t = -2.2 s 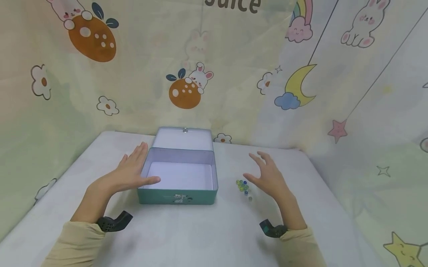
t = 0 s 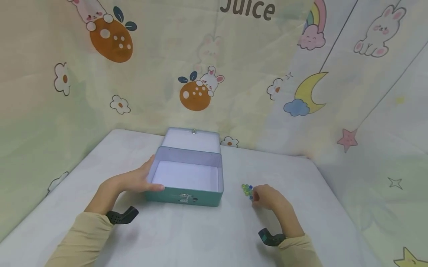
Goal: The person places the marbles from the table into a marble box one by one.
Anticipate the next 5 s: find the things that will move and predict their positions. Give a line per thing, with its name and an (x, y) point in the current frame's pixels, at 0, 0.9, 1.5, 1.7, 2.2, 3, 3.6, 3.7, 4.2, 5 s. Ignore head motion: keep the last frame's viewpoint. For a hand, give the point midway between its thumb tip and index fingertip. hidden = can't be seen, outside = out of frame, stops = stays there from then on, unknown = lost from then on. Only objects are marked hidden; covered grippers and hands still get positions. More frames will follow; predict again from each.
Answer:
gray glass marble: hidden hidden hidden (242, 189) (228, 156) (198, 164) (195, 166) (195, 168) (197, 177) (201, 182)
right hand: (256, 205) (250, 204) (246, 198) (244, 192) (231, 159) (199, 165) (197, 169) (197, 171) (200, 179) (198, 173)

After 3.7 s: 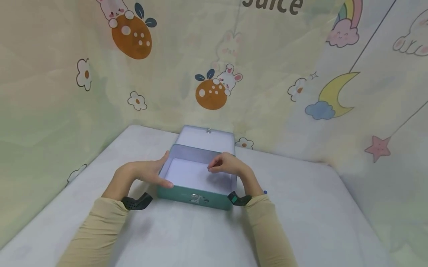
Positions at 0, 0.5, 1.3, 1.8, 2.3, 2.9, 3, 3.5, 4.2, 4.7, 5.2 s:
gray glass marble: (209, 169) (210, 179) (214, 185) (214, 185) (214, 185) hidden hidden hidden hidden hidden hidden
clear greenish glass marble: hidden hidden hidden hidden hidden hidden hidden hidden (267, 198) (231, 168) (208, 170)
right hand: (210, 171) (213, 180) (211, 174) (245, 170) (272, 197) (273, 203) (272, 203) (272, 204) (269, 201) (234, 171) (212, 171)

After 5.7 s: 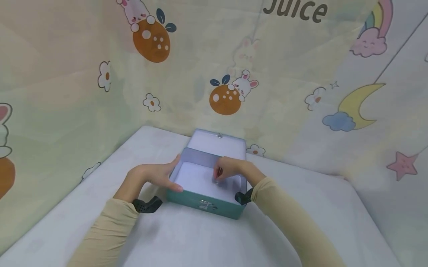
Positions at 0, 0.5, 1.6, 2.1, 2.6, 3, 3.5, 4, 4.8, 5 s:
clear greenish glass marble: (215, 181) (214, 182) (203, 188) (203, 188) hidden hidden hidden hidden hidden hidden
teal glass marble: hidden hidden hidden (277, 208) (264, 190) (212, 179) (211, 179) (210, 186) hidden hidden
dark blue glass marble: (276, 202) (276, 202) (276, 202) (276, 202) (276, 202) (276, 202) (276, 202) (276, 202) (265, 187) (243, 168)
right hand: (218, 182) (218, 183) (273, 199) (280, 211) (265, 192) (216, 180) (215, 180) (272, 191) (267, 190) (243, 172)

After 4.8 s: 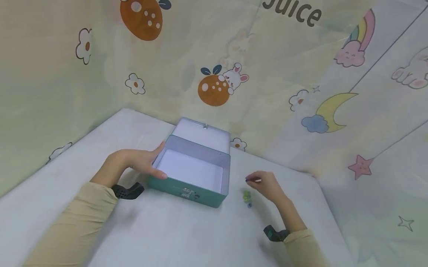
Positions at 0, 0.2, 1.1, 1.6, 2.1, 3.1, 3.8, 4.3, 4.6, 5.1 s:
dark blue glass marble: (247, 180) (227, 160) (202, 177) (202, 177) (202, 177) hidden hidden hidden hidden hidden
green glass marble: hidden hidden hidden (251, 192) (247, 185) (192, 170) (189, 176) (189, 176) hidden hidden
light blue glass marble: (249, 205) (249, 205) (249, 205) (249, 205) (249, 205) hidden (250, 204) (211, 162) (194, 169) (200, 176)
right hand: (248, 182) (228, 164) (204, 167) (254, 191) (248, 186) (194, 168) (253, 208) (213, 168) (197, 170) (209, 164)

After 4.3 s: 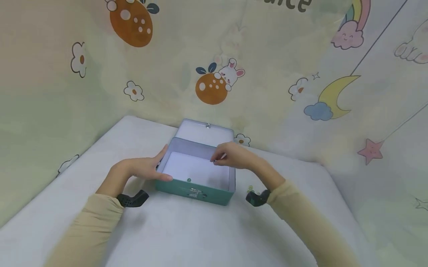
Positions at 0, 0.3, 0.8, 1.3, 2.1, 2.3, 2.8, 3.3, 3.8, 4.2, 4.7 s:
light blue glass marble: (212, 161) (196, 169) (203, 176) (203, 176) hidden hidden hidden hidden hidden hidden hidden
yellow-green glass marble: hidden hidden hidden (255, 197) (202, 151) (189, 153) (181, 159) (180, 167) (180, 167) (180, 167) hidden
yellow glass marble: hidden hidden hidden hidden hidden (250, 197) (250, 197) (250, 197) (246, 194) (222, 162) (187, 167)
right hand: (215, 166) (200, 170) (211, 163) (262, 197) (209, 155) (199, 158) (193, 166) (243, 176) (250, 198) (225, 167) (192, 170)

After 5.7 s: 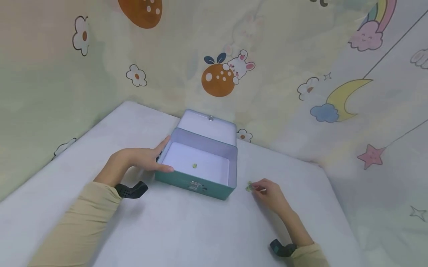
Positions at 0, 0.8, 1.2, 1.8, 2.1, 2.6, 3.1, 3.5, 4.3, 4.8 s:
green glass marble: (252, 188) (226, 156) (193, 157) (192, 166) (192, 166) (192, 166) hidden hidden hidden hidden
pale green glass marble: (249, 183) (249, 183) (249, 183) (249, 183) (249, 183) (246, 170) (201, 155) (195, 163) (194, 176) hidden
pale green glass marble: (247, 188) (247, 188) (247, 188) (247, 188) (247, 188) (247, 188) (247, 188) (247, 188) (242, 188) (240, 158)
right hand: (255, 190) (228, 162) (197, 161) (233, 154) (249, 182) (247, 173) (205, 157) (199, 165) (244, 191) (241, 162)

